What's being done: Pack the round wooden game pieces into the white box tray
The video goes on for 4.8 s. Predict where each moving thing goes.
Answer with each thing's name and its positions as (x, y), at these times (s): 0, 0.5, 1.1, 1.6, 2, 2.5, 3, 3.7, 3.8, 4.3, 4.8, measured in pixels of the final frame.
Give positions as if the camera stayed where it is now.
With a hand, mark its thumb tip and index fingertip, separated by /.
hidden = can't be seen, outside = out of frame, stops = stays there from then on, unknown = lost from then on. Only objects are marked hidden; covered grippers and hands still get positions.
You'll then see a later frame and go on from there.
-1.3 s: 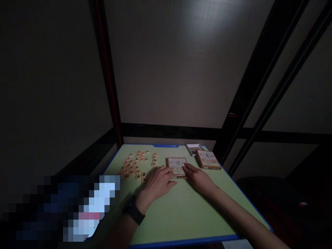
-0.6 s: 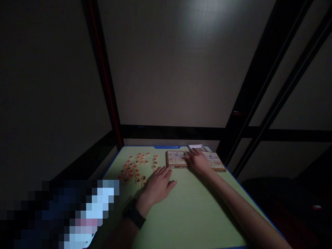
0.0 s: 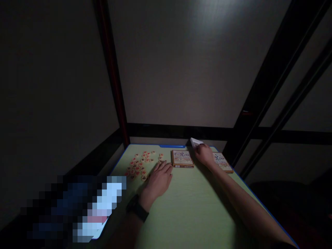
white box tray: (197, 144) (182, 163) (183, 203) stops
left hand: (171, 175)/(174, 168) (161, 168)/(163, 162) (158, 166)/(160, 160) (176, 174)/(175, 180) (182, 182)/(181, 187) (181, 180)/(179, 186) (179, 181)/(177, 187) (180, 180)/(178, 186) (179, 180)/(178, 186) (183, 184)/(181, 187) (160, 162)/(160, 163)
right hand: (195, 149)/(196, 151) (194, 178)/(190, 177) (194, 191)/(186, 188) (162, 157)/(160, 158) (159, 156)/(155, 154) (156, 154)/(152, 154) (137, 159)/(130, 161) (134, 180)/(127, 176) (135, 178)/(128, 175) (156, 158)/(150, 160) (156, 170)/(154, 174)

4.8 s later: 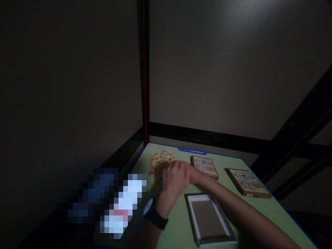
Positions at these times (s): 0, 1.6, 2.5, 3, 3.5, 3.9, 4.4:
left hand: (182, 168)/(182, 169) (152, 162)/(154, 163) (149, 171)/(150, 169) (149, 168)/(150, 167) (148, 173)/(151, 171) (151, 170)/(153, 169) (155, 175)/(157, 173)
right hand: (176, 174)/(173, 178) (186, 172)/(184, 178) unknown

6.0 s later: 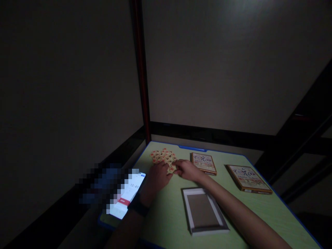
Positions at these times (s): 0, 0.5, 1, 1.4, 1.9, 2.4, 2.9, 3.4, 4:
left hand: (171, 174)/(169, 169) (170, 173)/(169, 171) (160, 172)/(161, 169) (163, 167)/(165, 166) (184, 195)/(183, 192) (189, 205)/(187, 200) stops
right hand: (175, 173)/(172, 167) (181, 165)/(175, 164) (178, 159)/(175, 160) (181, 156)/(177, 158) (180, 157)/(176, 159) (180, 158)/(175, 161) (180, 157)/(177, 157) (175, 158)/(174, 159) (177, 157)/(174, 156)

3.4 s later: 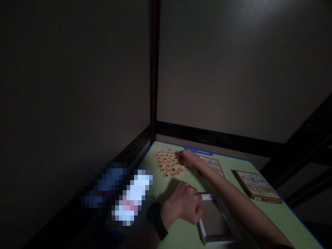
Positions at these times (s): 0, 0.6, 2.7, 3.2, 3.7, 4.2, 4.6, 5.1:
round wooden game piece: hidden hidden hidden (203, 174) (210, 180) (216, 190) (214, 192) (199, 203)
round wooden game piece: hidden (180, 155) (211, 185) (213, 177) (219, 185) (218, 193) (216, 195) hidden
left hand: (199, 210)/(196, 204) (199, 209)/(196, 204) (214, 179)/(213, 180) (208, 176)/(204, 170) (213, 184)/(210, 176) (218, 193)/(210, 186) (216, 197)/(205, 187) (201, 171)/(198, 171)
right hand: (181, 161)/(180, 161) (183, 159)/(179, 158) (214, 190)/(209, 180) (220, 189)/(213, 180) (217, 189)/(216, 182) (214, 196)/(213, 188) (212, 198)/(210, 189) (197, 211)/(196, 205)

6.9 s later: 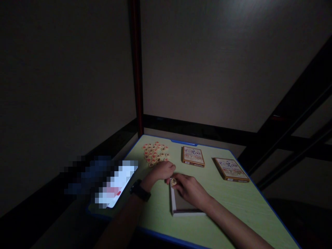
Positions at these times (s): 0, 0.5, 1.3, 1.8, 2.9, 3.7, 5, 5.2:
round wooden game piece: hidden hidden hidden hidden hidden (164, 141) (194, 163) (193, 161)
left hand: (174, 167)/(172, 177) (173, 167)/(171, 177) (171, 161)/(170, 167) (145, 144)/(148, 142) unknown
right hand: (175, 186)/(170, 183) (176, 185)/(170, 182) (182, 181)/(179, 179) (191, 173)/(188, 173) (191, 174)/(188, 175) (191, 174)/(188, 175) (197, 168)/(193, 158) (197, 167)/(194, 160)

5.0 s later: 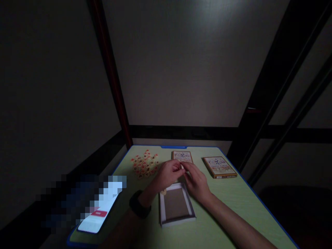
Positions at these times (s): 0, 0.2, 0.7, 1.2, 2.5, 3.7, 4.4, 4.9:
round wooden game piece: (182, 167) (180, 166) (182, 168) (180, 170) (179, 168) hidden (169, 191) (169, 190)
left hand: (184, 171)/(185, 169) (183, 171)/(180, 166) (180, 167)/(173, 168) (181, 164)/(180, 170) (180, 166)/(178, 167) (179, 172)/(179, 168) (161, 163)/(161, 166) (165, 168)/(165, 171)
right hand: (184, 172)/(179, 163) (184, 170)/(180, 165) (183, 171)/(180, 165) (181, 173)/(178, 168) (183, 172)/(179, 166) (179, 177)/(176, 171) (172, 194)/(168, 193) (173, 192)/(166, 188)

